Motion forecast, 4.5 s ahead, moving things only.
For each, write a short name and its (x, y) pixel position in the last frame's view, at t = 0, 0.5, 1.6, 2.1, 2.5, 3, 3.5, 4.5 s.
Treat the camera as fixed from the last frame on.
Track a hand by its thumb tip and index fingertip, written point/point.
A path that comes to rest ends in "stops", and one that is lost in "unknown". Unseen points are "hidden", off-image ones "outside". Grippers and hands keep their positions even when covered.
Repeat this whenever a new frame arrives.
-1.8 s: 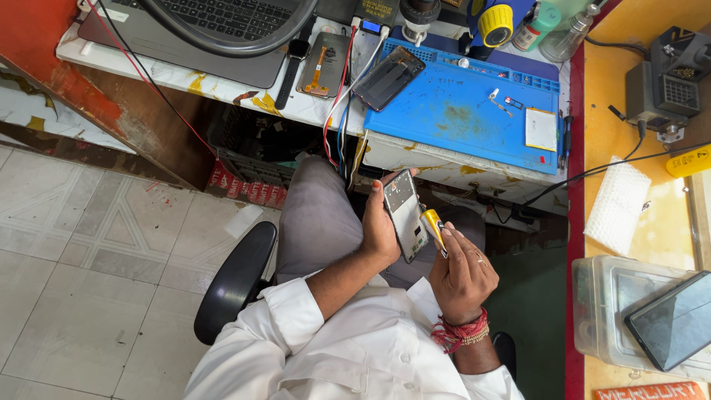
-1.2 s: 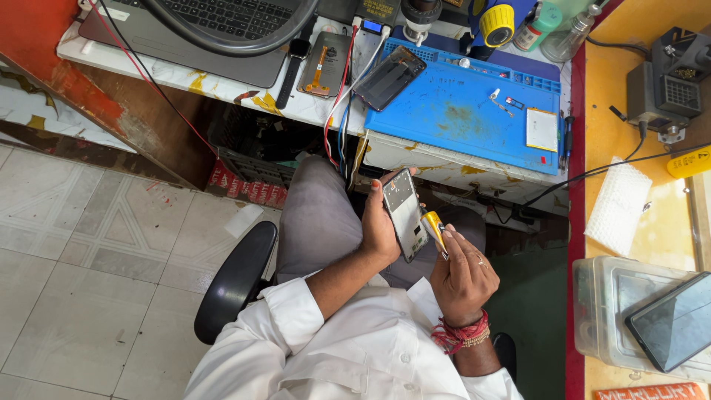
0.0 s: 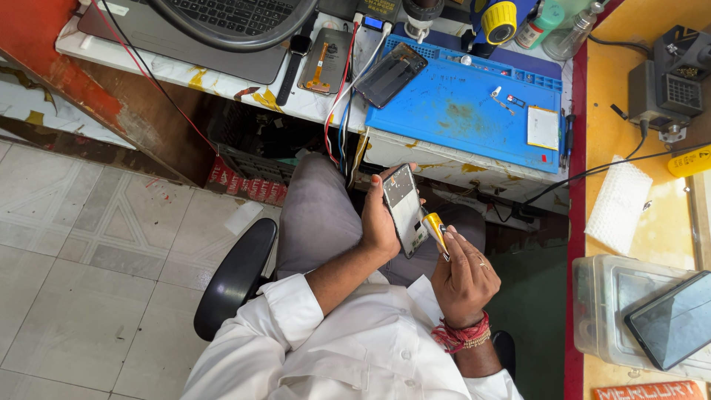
right hand: (448, 241)/(448, 232) (448, 244)/(447, 234) (450, 248)/(449, 239) (450, 249)/(449, 240) (450, 250)/(449, 241) (452, 252)/(450, 242) stops

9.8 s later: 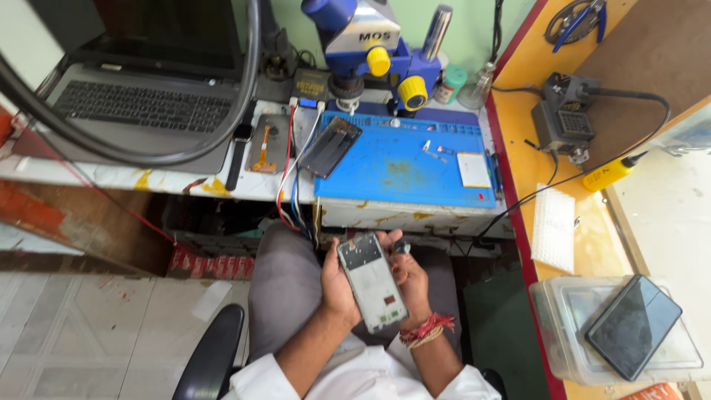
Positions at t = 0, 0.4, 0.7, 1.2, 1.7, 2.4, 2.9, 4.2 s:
phone chassis frame: (371, 282) (371, 266) (371, 242) (359, 211) (361, 214) (365, 219) (366, 221) (375, 227)
yellow and silver glue tube: (401, 249) (398, 233) (393, 191) (365, 144) (365, 147) (374, 155) (376, 159) (391, 174)
small white glue cap: (427, 146) (427, 146) (427, 146) (418, 149) (409, 152) (400, 168) hidden hidden
left hand: (333, 239)/(380, 235) (337, 223)/(385, 225) (330, 199)/(383, 199) (316, 174)/(365, 171) (317, 179)/(367, 172) (321, 184)/(373, 178) (323, 185)/(374, 179) (338, 187)/(387, 186)
right hand: (400, 252)/(390, 244) (401, 248)/(387, 240) (412, 236)/(408, 230) (419, 154)/(435, 159) (411, 149)/(406, 143) (404, 164)/(402, 160) unknown

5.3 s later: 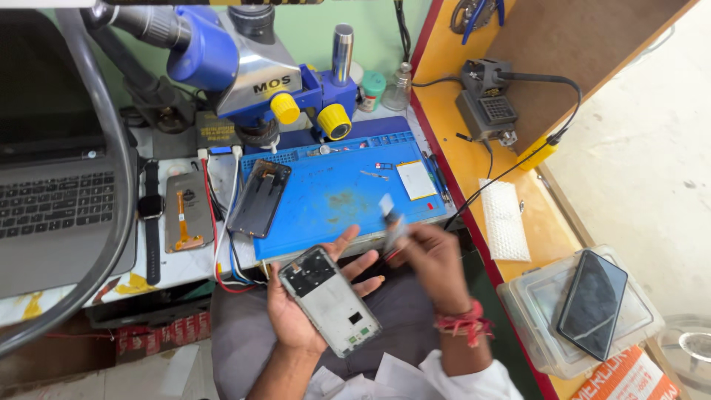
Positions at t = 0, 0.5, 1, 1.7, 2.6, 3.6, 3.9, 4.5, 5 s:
phone chassis frame: (329, 301) (293, 312) (263, 332) (264, 332) (219, 340) (211, 342) (210, 343) (239, 339) (252, 347)
yellow and silver glue tube: (393, 232) (502, 174) (489, 168) (469, 158) (439, 143) stops
small white glue cap: (387, 204) (486, 152) (473, 146) (451, 136) hidden (433, 117) stops
replacement phone screen with logo and orange flex cable: (189, 211) (189, 211) (189, 211) (189, 211) (189, 211) (207, 202) (215, 189) (326, 228) (351, 212)
left hand: (271, 262)/(331, 249) (239, 281)/(289, 261) (212, 305)/(259, 282) (210, 313)/(258, 286) (154, 332)/(201, 295) (150, 334)/(190, 296) (147, 332)/(192, 295) (181, 318)/(234, 290) (201, 316)/(255, 298)
right hand: (405, 241)/(402, 240) (516, 189)/(529, 191) unknown

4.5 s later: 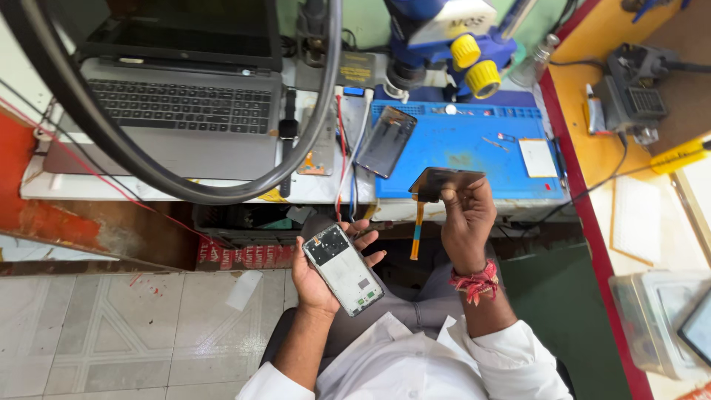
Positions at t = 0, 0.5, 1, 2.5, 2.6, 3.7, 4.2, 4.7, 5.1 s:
phone chassis frame: (342, 269) (353, 280) (343, 275) (333, 263) (334, 263) (344, 273) (348, 271) stops
replacement phone screen with logo and orange flex cable: (448, 184) (461, 179) (479, 204) (494, 266) (497, 267) (480, 276) (477, 278) (472, 279) (468, 281)
left hand: (295, 238)/(345, 225) (312, 241)/(362, 236) (298, 238)/(348, 231) (288, 235)/(336, 220) (289, 235)/(337, 221) (299, 248)/(345, 228) (306, 250)/(341, 229) (311, 249)/(344, 228) (308, 246)/(348, 227)
right hand: (445, 189)/(454, 187) (468, 193)/(471, 188) (485, 216)/(498, 218) (513, 286)/(482, 249) (516, 288)/(484, 251) (473, 310)/(470, 255) (469, 306)/(472, 266) (461, 305)/(471, 266) (457, 306)/(468, 267)

